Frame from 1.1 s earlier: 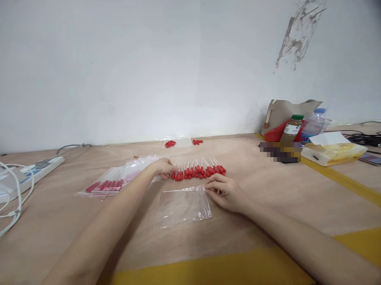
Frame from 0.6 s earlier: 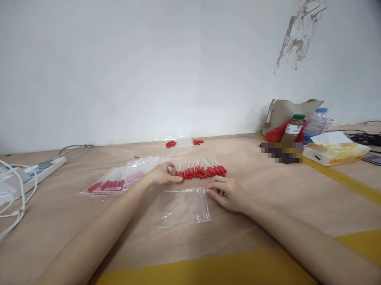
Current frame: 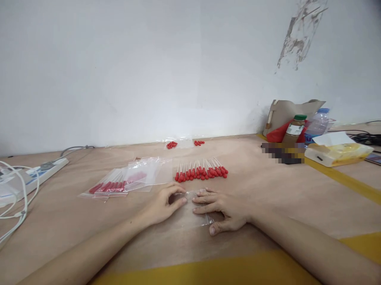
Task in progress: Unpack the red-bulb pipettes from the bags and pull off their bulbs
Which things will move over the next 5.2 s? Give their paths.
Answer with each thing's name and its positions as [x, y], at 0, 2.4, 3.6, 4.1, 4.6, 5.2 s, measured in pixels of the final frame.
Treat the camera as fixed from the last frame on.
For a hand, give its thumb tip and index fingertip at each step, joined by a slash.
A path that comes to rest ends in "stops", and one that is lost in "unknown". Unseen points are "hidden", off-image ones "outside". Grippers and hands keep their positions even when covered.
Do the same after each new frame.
clear zip bag: [189, 211] hidden [141, 169] stops
clear zip bag: [115, 181] [142, 169] [186, 208] [184, 210] [181, 210] [180, 210]
left hand: [186, 200]/[187, 193] [138, 164]/[138, 163] [182, 204]/[187, 187] [196, 192]/[202, 194] [193, 191]/[196, 197] [196, 194]/[197, 200]
right hand: [213, 239]/[193, 212] [202, 208]/[197, 198] [198, 197]/[204, 187] [194, 196]/[200, 181] [198, 195]/[200, 193] [204, 197]/[198, 202]

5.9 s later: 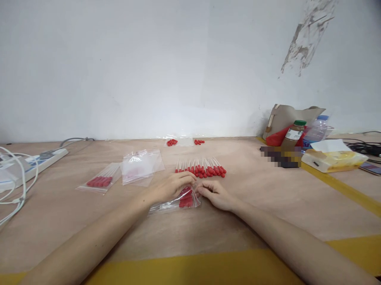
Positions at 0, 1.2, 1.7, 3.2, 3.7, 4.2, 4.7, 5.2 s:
bunch of red-bulb pipettes: hidden [185, 197] [194, 195] [171, 165] [169, 169] stops
left hand: [190, 183]/[195, 188] [181, 208]/[186, 190] [180, 208]/[186, 191] [164, 157]/[168, 163] [166, 160]/[172, 167] [166, 165]/[167, 168] [182, 202]/[187, 186] [184, 212]/[188, 190]
right hand: [198, 190]/[195, 197] [193, 207]/[192, 197] [198, 199]/[200, 189] [170, 165]/[166, 167] [172, 169]/[168, 168] [203, 185]/[202, 185] [190, 198]/[191, 195] [194, 206]/[195, 199]

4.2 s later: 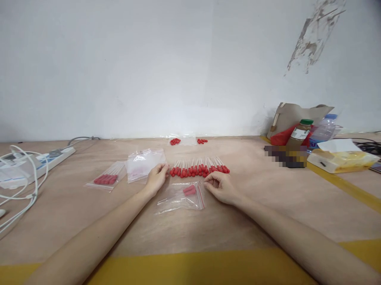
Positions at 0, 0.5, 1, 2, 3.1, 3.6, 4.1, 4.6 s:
bunch of red-bulb pipettes: [184, 192] [184, 192] [188, 199] [203, 190] [179, 169] [181, 169] [175, 169] [175, 169]
left hand: [170, 164]/[171, 167] [186, 201]/[190, 185] [188, 210]/[192, 189] [188, 211]/[195, 191] [186, 175]/[183, 165] [185, 177]/[184, 165] [176, 162]/[174, 156] [187, 210]/[194, 194]
right hand: [207, 184]/[206, 185] [194, 197]/[194, 194] [198, 205]/[199, 198] [209, 186]/[212, 181] [189, 169]/[182, 167] [196, 164]/[192, 163] [204, 198]/[203, 195] [205, 217]/[199, 211]

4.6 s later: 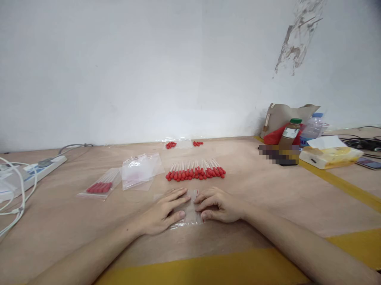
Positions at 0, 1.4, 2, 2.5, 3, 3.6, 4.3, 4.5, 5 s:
clear zip bag: [180, 209] [144, 178] stops
clear zip bag: [102, 184] [106, 181] [97, 155] [186, 219] [196, 208] [202, 203] [207, 211] [205, 212] [206, 222]
left hand: [183, 214]/[191, 197] [127, 175]/[121, 181] [91, 154]/[89, 153] [188, 196]/[182, 199] [184, 183]/[180, 187] [191, 198]/[187, 193] [191, 203]/[189, 197] [188, 200]/[188, 195] [188, 200]/[188, 197]
right hand: [202, 220]/[196, 215] [204, 212]/[198, 206] [203, 211]/[198, 206] [199, 198]/[200, 181] [203, 194]/[206, 196] [206, 189]/[203, 187] [188, 194]/[185, 196] [188, 194]/[184, 195] [188, 198]/[184, 198]

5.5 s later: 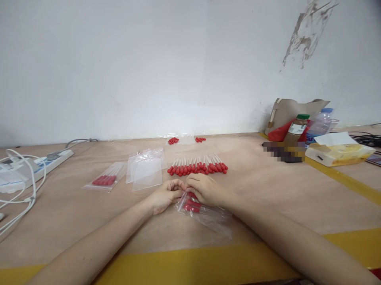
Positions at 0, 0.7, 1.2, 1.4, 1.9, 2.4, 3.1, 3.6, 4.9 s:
clear zip bag: [205, 213] [204, 211] [203, 202] [200, 197] [200, 194] [201, 192] [201, 192] [196, 191] [196, 192]
bunch of red-bulb pipettes: hidden hidden hidden hidden hidden [195, 196] [194, 193] [172, 184] [167, 169]
left hand: [190, 192]/[185, 190] [189, 198]/[187, 191] [185, 196]/[189, 191] [184, 193]/[187, 191] [188, 199]/[188, 193] [190, 202]/[187, 197] [185, 197]/[186, 196] [167, 185]/[166, 183] [168, 167]/[165, 171]
right hand: [189, 189]/[188, 192] [188, 192]/[188, 198] [197, 187]/[195, 183] [210, 203]/[210, 188] [217, 197]/[215, 191] stops

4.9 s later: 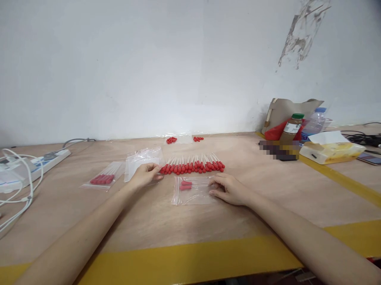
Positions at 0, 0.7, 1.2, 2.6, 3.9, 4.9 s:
clear zip bag: [193, 190] [193, 190] [194, 189] [193, 190] [191, 192] [141, 158]
pair of red-bulb pipettes: [190, 186] [190, 186] [190, 187] hidden [162, 168] [162, 168]
left hand: [165, 166]/[162, 170] [165, 169]/[162, 170] [182, 188]/[181, 187] unknown
right hand: [212, 193]/[211, 188] [212, 193]/[211, 188] [211, 193]/[208, 185] [211, 193]/[206, 186] [210, 193]/[204, 185] [209, 206]/[199, 191]

